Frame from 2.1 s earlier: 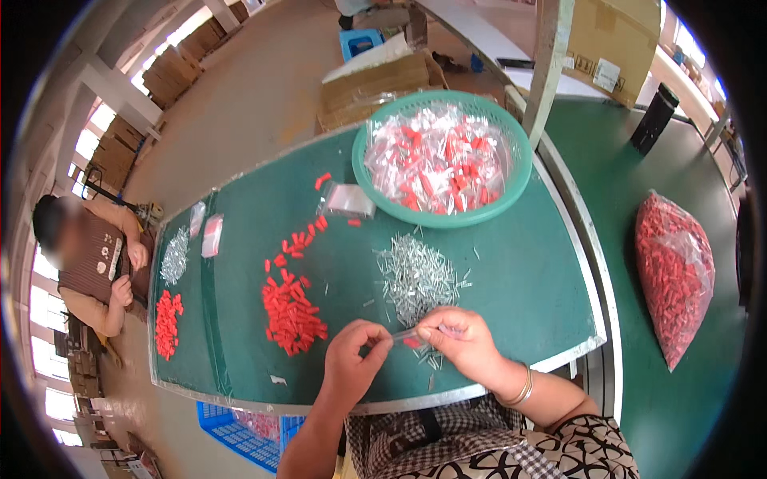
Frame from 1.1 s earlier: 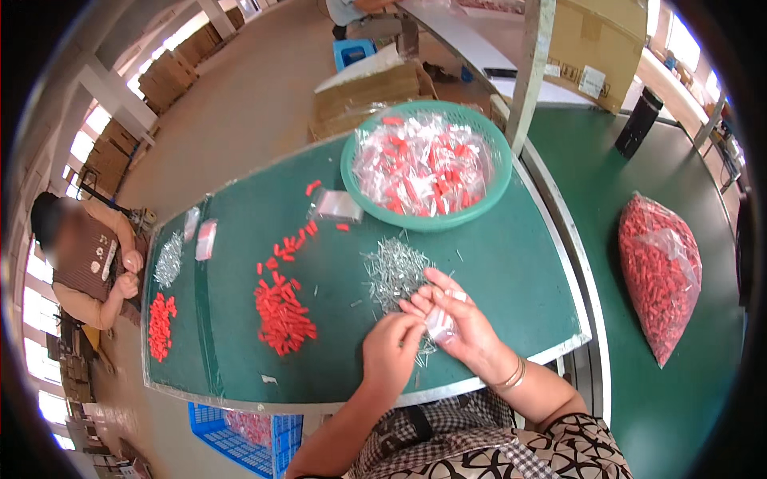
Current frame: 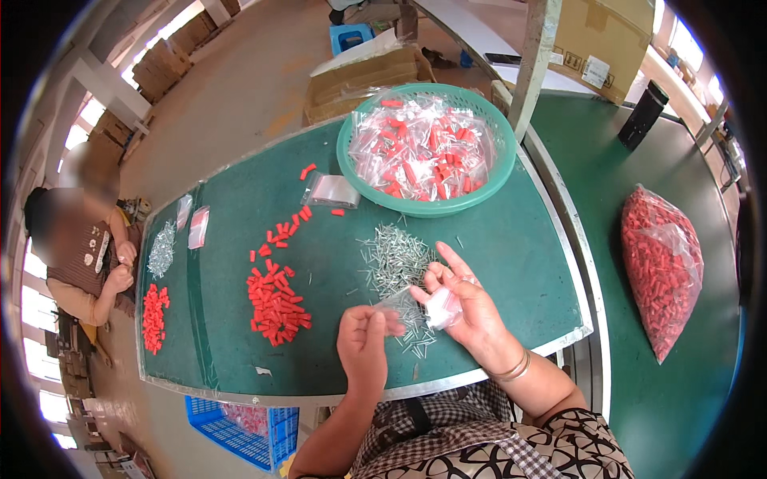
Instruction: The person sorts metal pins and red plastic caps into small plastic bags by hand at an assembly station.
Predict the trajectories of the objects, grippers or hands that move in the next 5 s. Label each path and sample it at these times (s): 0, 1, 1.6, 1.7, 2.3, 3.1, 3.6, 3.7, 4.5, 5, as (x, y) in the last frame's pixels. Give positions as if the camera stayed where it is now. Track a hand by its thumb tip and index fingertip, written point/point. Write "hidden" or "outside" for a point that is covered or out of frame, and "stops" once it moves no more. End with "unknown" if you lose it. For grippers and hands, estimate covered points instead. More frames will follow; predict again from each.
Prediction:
small clear zip bag: (397, 313) (377, 351) (380, 335) (378, 336) (371, 331) (375, 317) (380, 315) (385, 314) (382, 344) (383, 349)
bunch of empty clear zip bags: (443, 307) (414, 320) (414, 322) (414, 322) (414, 323) (409, 334) (409, 337) (404, 344) (401, 350) (409, 348)
left hand: (377, 316)/(377, 311) (359, 348)/(358, 348) (376, 335)/(377, 333) (376, 333)/(377, 332) (365, 332)/(359, 329) (373, 334)/(372, 333) (376, 329)/(368, 317) (379, 328)/(365, 308) (370, 344)/(356, 302) (303, 303)/(302, 297)
right hand: (449, 271)/(437, 244) (388, 338)/(379, 321) (377, 327)/(395, 335) (376, 323)/(393, 331) (385, 333)/(387, 333) (386, 339)/(392, 338) (388, 334)/(396, 335) (386, 338)/(395, 341) (383, 361)/(365, 327) (381, 372)/(372, 333)

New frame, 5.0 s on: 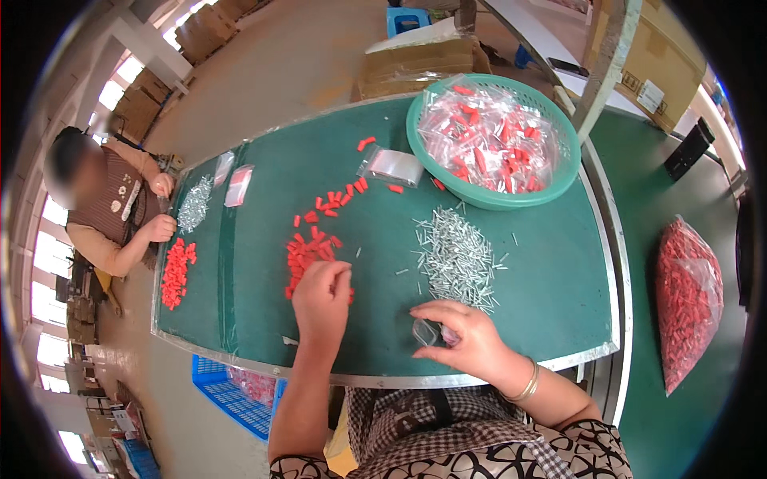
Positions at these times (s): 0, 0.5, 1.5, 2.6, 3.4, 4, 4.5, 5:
small clear zip bag: (424, 333) (422, 335) (424, 321) (428, 324) (425, 329) (424, 331) (428, 326) (430, 314)
bunch of empty clear zip bags: (451, 335) (449, 337) (448, 325) (448, 324) (450, 332) (449, 334) (453, 329) (452, 319)
red plastic cap: hidden hidden hidden (416, 324) (426, 327) (427, 329) (430, 323) (428, 311)
small bunch of metal pins: hidden hidden hidden hidden hidden hidden (414, 244) (433, 319)
left hand: (346, 275)/(346, 269) (344, 290)/(345, 277) (346, 287)/(342, 278) (416, 328)/(419, 308) (361, 250)/(359, 244) (395, 259)/(394, 256) (407, 248)/(404, 245) (419, 332)/(418, 312)
right hand: (417, 357)/(416, 315) (415, 361)/(412, 319) (416, 346)/(418, 305) (416, 342)/(417, 303) (418, 352)/(418, 311) (417, 355)/(417, 314) (420, 348)/(421, 307) (421, 333)/(425, 296)

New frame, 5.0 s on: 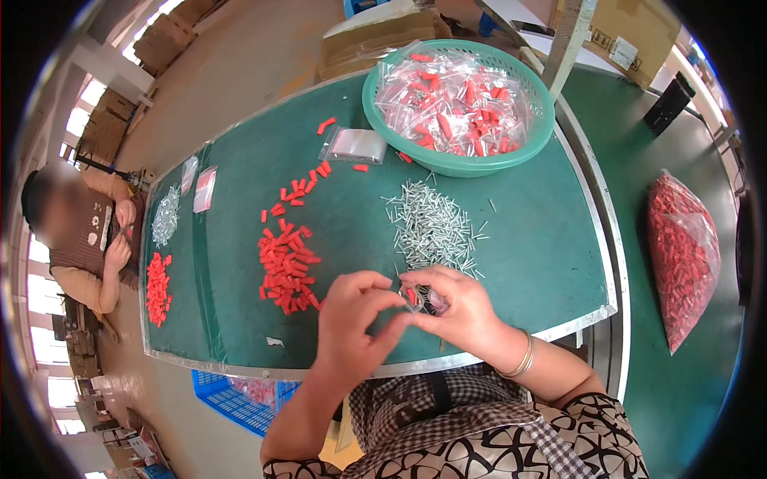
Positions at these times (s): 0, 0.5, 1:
red plastic cap: (411, 295) (407, 314) hidden
right hand: (406, 319)/(406, 280) (413, 307)/(413, 300) (413, 303)/(413, 300)

